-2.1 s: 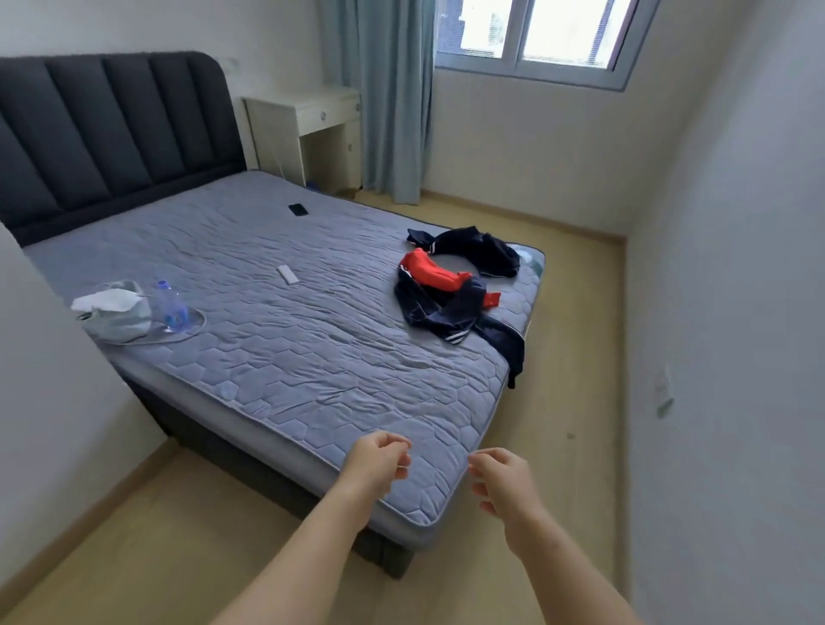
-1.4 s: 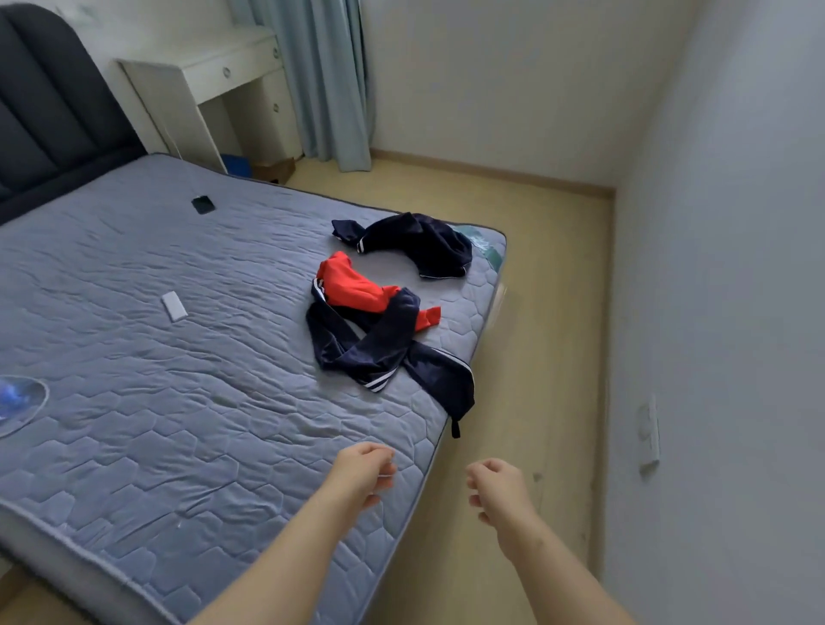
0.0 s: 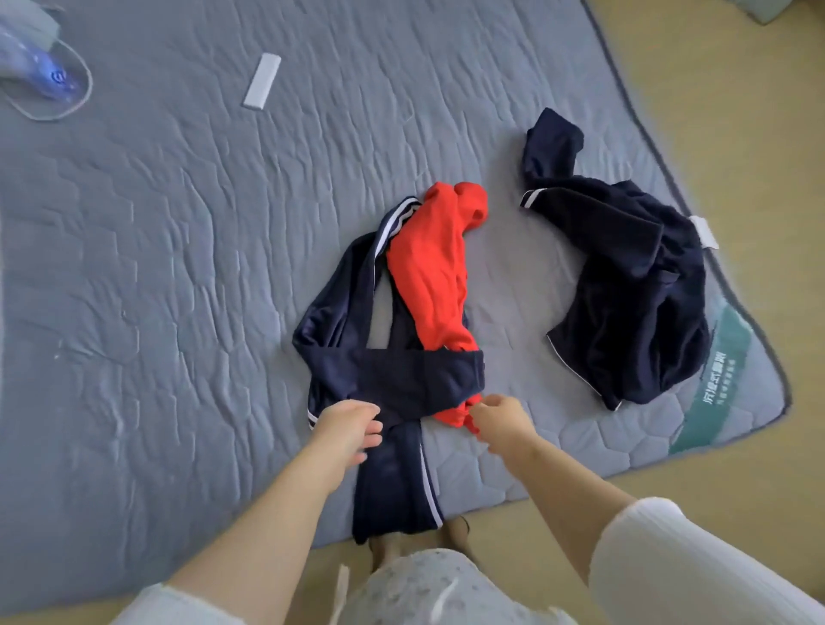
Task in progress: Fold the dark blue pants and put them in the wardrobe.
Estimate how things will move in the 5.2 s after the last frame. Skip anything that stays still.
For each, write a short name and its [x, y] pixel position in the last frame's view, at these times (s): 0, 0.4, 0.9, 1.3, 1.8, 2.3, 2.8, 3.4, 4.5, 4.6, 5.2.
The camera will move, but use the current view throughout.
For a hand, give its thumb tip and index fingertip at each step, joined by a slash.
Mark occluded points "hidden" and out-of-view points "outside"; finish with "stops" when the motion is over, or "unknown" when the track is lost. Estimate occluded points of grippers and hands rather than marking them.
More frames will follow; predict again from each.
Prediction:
navy track pants with white side stripes: [380, 374] [380, 382] [383, 371] [418, 294] [386, 39] outside outside [97, 79] outside [6, 85] outside
left hand: [371, 406]/[379, 408] [375, 408]/[381, 407] [358, 411]/[376, 402] [381, 386]/[373, 314] unknown
right hand: [475, 412]/[470, 419] [464, 387]/[474, 371] [469, 361]/[461, 351] [430, 164]/[420, 161] unknown

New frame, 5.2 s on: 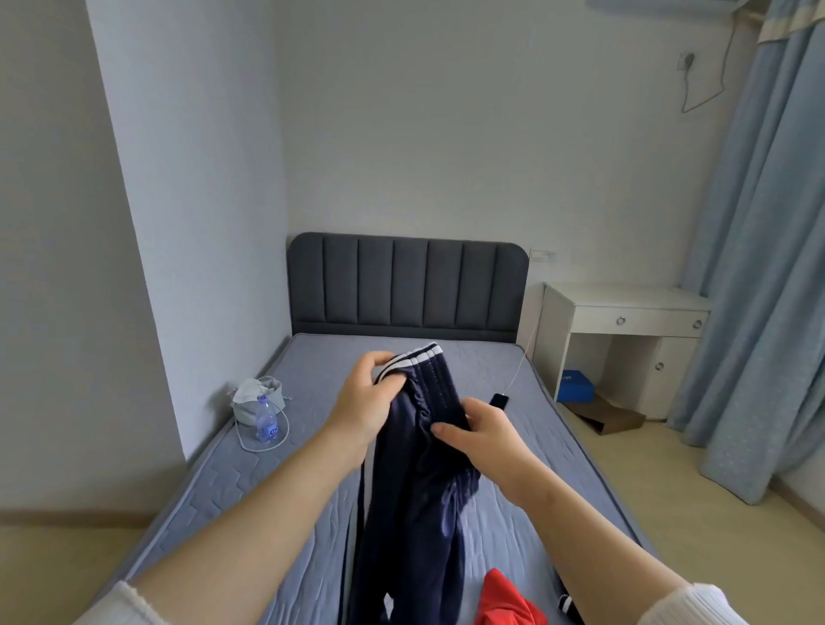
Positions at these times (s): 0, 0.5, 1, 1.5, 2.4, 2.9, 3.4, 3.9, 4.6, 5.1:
navy track pants with white side stripes: [415, 490] [416, 510] [376, 435] [383, 379] [376, 462] [383, 451] [380, 444] [364, 420] [311, 309] [316, 390]
left hand: [401, 370]/[404, 358] [401, 372]/[398, 373] [329, 295]/[322, 282] [313, 256]/[310, 251] [371, 320]/[370, 315] [367, 328]/[369, 311] [354, 326]/[342, 275] [320, 281]/[326, 249] [242, 146]/[237, 119] [243, 302]/[243, 283]
right hand: [428, 418]/[432, 409] [413, 429]/[416, 432] [447, 400]/[451, 394] [462, 289]/[479, 285] [405, 309]/[389, 327] [452, 307]/[434, 309] [388, 313]/[417, 260] [388, 282]/[373, 282] [364, 164]/[347, 163] [358, 304]/[362, 306]

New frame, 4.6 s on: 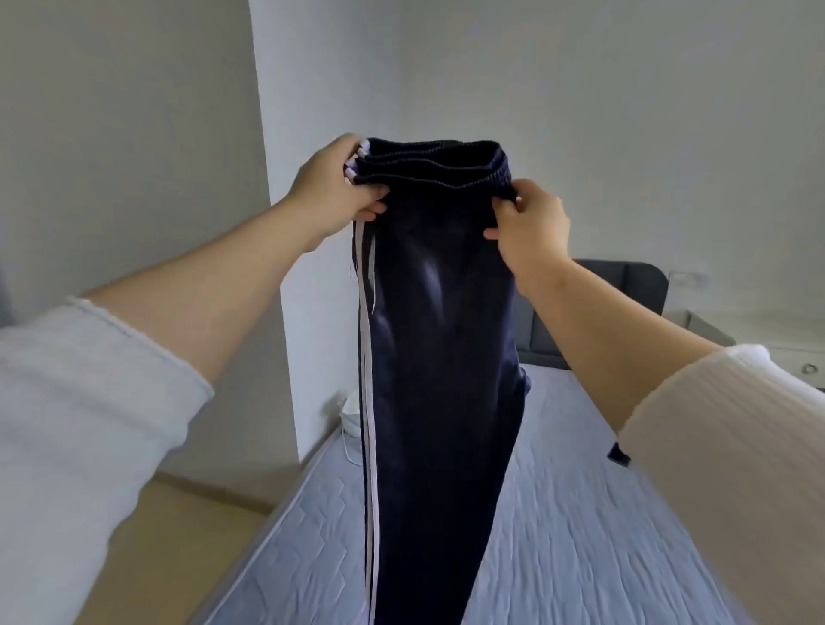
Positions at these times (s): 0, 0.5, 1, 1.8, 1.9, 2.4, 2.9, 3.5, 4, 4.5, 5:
navy track pants with white side stripes: [436, 361] [441, 463] outside outside outside outside outside outside outside outside outside
left hand: [379, 187]/[377, 161] [371, 357]/[372, 336] outside [398, 623]/[381, 582] outside/[395, 623] outside outside outside outside outside outside
right hand: [507, 199]/[486, 199] [494, 366]/[500, 370] outside outside/[469, 612] outside outside outside outside outside outside outside

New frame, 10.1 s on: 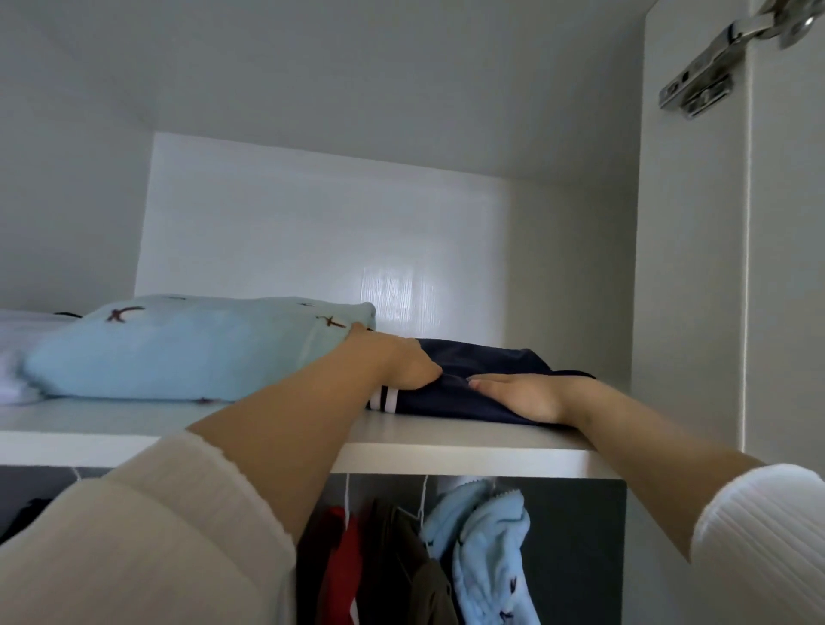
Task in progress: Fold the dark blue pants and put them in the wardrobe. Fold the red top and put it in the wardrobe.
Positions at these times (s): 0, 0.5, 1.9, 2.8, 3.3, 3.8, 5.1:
navy track pants with white side stripes: [474, 374] [488, 386] hidden hidden hidden hidden hidden
left hand: [438, 359]/[410, 353] [449, 362]/[445, 357] unknown
right hand: [468, 374]/[458, 375] [523, 356]/[521, 382] unknown

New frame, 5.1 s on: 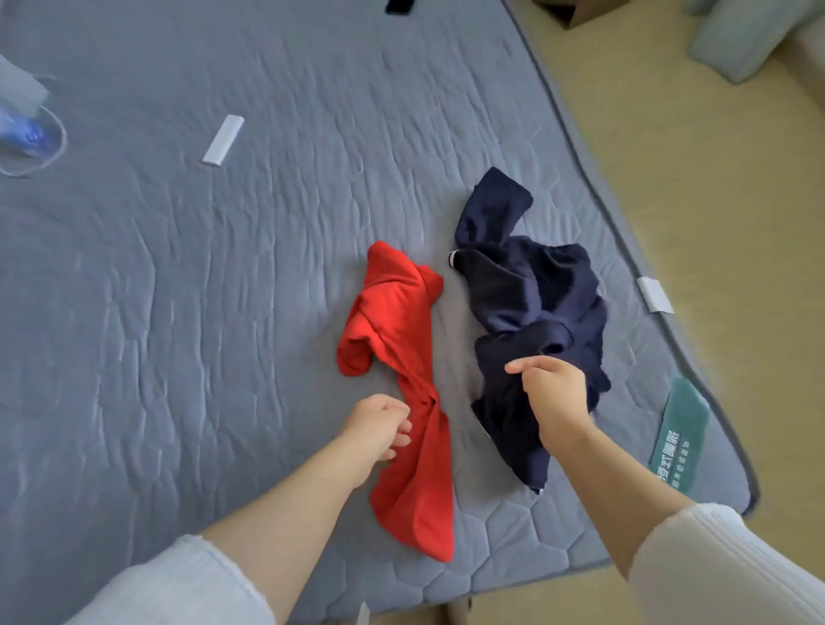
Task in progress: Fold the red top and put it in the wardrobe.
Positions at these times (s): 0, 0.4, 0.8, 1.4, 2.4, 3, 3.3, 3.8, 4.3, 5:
navy pants with white trim: [535, 329] [342, 343] [0, 307] outside outside outside outside hidden hidden hidden
left hand: [403, 407]/[412, 407] [227, 469]/[207, 327] unknown
right hand: [535, 388]/[502, 368] [260, 232]/[128, 204] unknown

